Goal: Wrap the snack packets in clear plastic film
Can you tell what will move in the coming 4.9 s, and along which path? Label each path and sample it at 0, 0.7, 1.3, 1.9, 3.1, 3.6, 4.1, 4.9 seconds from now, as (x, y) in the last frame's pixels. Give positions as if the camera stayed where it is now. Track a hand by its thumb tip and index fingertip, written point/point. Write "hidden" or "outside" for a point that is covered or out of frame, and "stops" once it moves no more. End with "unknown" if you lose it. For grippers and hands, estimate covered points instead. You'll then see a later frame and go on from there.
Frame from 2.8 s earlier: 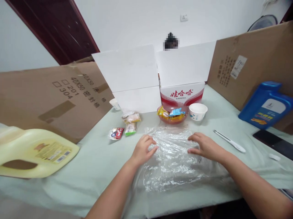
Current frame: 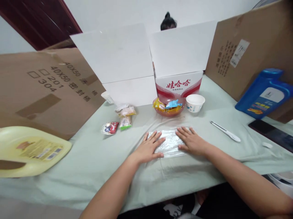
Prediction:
clear plastic film sheet: (168, 143) (173, 141) (172, 140) (170, 140) (178, 151) (171, 146) (172, 143) (173, 145)
left hand: (164, 156)/(165, 139) (149, 157)/(150, 157) (149, 139)/(148, 140) (156, 139)/(156, 132) (165, 152)/(167, 140) (176, 173)/(181, 163) (174, 174)/(180, 164) (167, 151)/(168, 149)
right hand: (178, 147)/(175, 133) (200, 149)/(196, 147) (197, 134)/(195, 135) (183, 138)/(182, 129) (201, 168)/(190, 167) (189, 131)/(174, 133) (175, 129)/(169, 126) (178, 135)/(176, 130)

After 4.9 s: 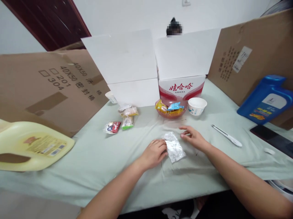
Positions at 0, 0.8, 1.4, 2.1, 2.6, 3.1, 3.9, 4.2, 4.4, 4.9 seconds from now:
clear plastic film sheet: (174, 147) (175, 147) (174, 145) (170, 144) (171, 146) (184, 115) hidden hidden hidden hidden
clear plastic film sheet: (128, 109) (128, 109) (128, 109) (128, 109) (127, 107) (141, 116) (172, 135) (178, 138) stops
red and white snack packet: (128, 109) (128, 109) (128, 109) (128, 109) (127, 107) (142, 116) (172, 135) (178, 138) stops
white utility knife: (227, 136) (227, 136) (227, 136) (227, 136) (227, 136) (227, 136) (216, 127) (190, 128) (197, 130) (220, 135)
left hand: (167, 153)/(169, 150) (166, 159)/(175, 156) (168, 155)/(175, 147) (168, 152)/(170, 145) (129, 110)/(126, 101) unknown
right hand: (180, 137)/(177, 132) (179, 154)/(178, 157) (177, 139)/(177, 140) (175, 147)/(168, 142) (175, 146)/(169, 144) (188, 118)/(182, 117) (220, 129)/(218, 127) (193, 133)/(188, 128) (187, 140)/(182, 137) (185, 140)/(182, 129)

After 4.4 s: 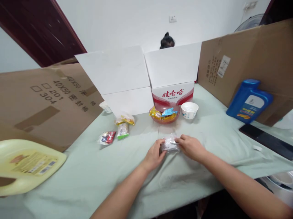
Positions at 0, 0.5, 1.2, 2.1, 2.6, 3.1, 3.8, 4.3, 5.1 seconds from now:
clear plastic film sheet: (170, 145) (171, 144) (169, 141) (163, 148) (174, 151) (170, 153) (169, 157) (167, 156) (169, 158)
red and white snack packet: (170, 145) (171, 144) (170, 144) (170, 145) (170, 145) (171, 141) (167, 108) stops
white utility knife: (187, 134) (206, 137) stops
left hand: (164, 151)/(166, 142) (162, 144)/(162, 144) (153, 144)/(154, 143) (169, 171)/(170, 173) (165, 151)/(166, 145) (169, 162)/(163, 139) (160, 156)/(156, 142) (153, 145)/(154, 137) (147, 178)/(147, 174)
right hand: (181, 144)/(177, 142) (179, 144)/(176, 134) (185, 137)/(183, 134) (185, 136)/(180, 129) (191, 147)/(198, 153) (177, 142)/(170, 135) (173, 146)/(171, 133) (179, 138)/(178, 132) (197, 158)/(198, 161)

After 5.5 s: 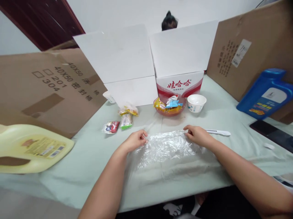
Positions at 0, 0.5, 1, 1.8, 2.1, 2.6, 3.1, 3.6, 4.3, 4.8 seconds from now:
clear plastic film sheet: (166, 148) (167, 144) (170, 144) (175, 145) (170, 144) (171, 141) (168, 139) (178, 151) (178, 144) (177, 143)
left hand: (148, 142)/(147, 138) (147, 135)/(146, 134) (149, 133)/(149, 132) (161, 158)/(162, 138) (147, 162)/(148, 158) (149, 139)/(150, 138) (143, 134)/(142, 132) (171, 156)/(175, 148) (174, 170)/(184, 157) (173, 153)/(175, 148)
right hand: (187, 133)/(184, 131) (187, 133)/(185, 131) (188, 130)/(185, 128) (194, 162)/(189, 150) (199, 155)/(196, 159) (196, 139)/(195, 141) (192, 134)/(192, 133) (201, 154)/(188, 152) (178, 128)/(174, 128) (176, 129)/(173, 126)

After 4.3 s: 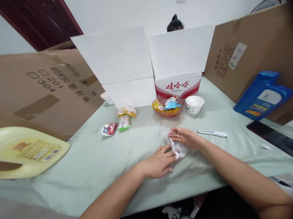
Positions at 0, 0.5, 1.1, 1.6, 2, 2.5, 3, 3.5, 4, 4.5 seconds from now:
clear plastic film sheet: (176, 146) (175, 145) (170, 142) (174, 144) (175, 144) (170, 146) (192, 98) hidden hidden hidden
clear plastic film sheet: (126, 111) (126, 111) (126, 111) (126, 111) (126, 111) (126, 111) (126, 111) (126, 111) (126, 111) (165, 134)
left hand: (173, 172)/(182, 158) (171, 155)/(174, 149) (164, 151)/(170, 148) (165, 152)/(173, 143) (167, 155)/(174, 151) (166, 153)/(169, 155) (167, 156)/(171, 152) (169, 156)/(172, 152) (168, 155)/(170, 152) (164, 146)/(168, 143)
right hand: (176, 130)/(172, 130) (175, 130)/(171, 127) (177, 153)/(175, 155) (175, 138)/(176, 139) (177, 136)/(174, 135) (172, 146)/(170, 148) (193, 97)/(190, 96) (169, 94)/(168, 90) (130, 123)/(129, 114) (167, 142)/(161, 139)

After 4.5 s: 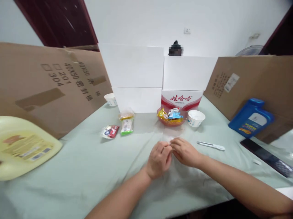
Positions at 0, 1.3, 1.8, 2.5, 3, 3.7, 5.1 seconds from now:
yellow snack packet: hidden (179, 153) (175, 149) (181, 145) (181, 146) (181, 146) (187, 127)
clear plastic film sheet: (170, 142) (178, 151) (177, 146) (177, 144) (176, 142) (181, 145) (184, 167)
left hand: (170, 154)/(174, 151) (169, 154)/(173, 152) (159, 142)/(157, 138) (165, 152)/(169, 151) (159, 143)/(160, 137) (172, 160)/(176, 161) (168, 168)/(164, 154)
right hand: (173, 150)/(167, 147) (192, 148)/(192, 136) (198, 139)/(197, 140) (192, 150)/(190, 151) (193, 142)/(189, 137) (190, 169)/(184, 168) (189, 130)/(188, 123)

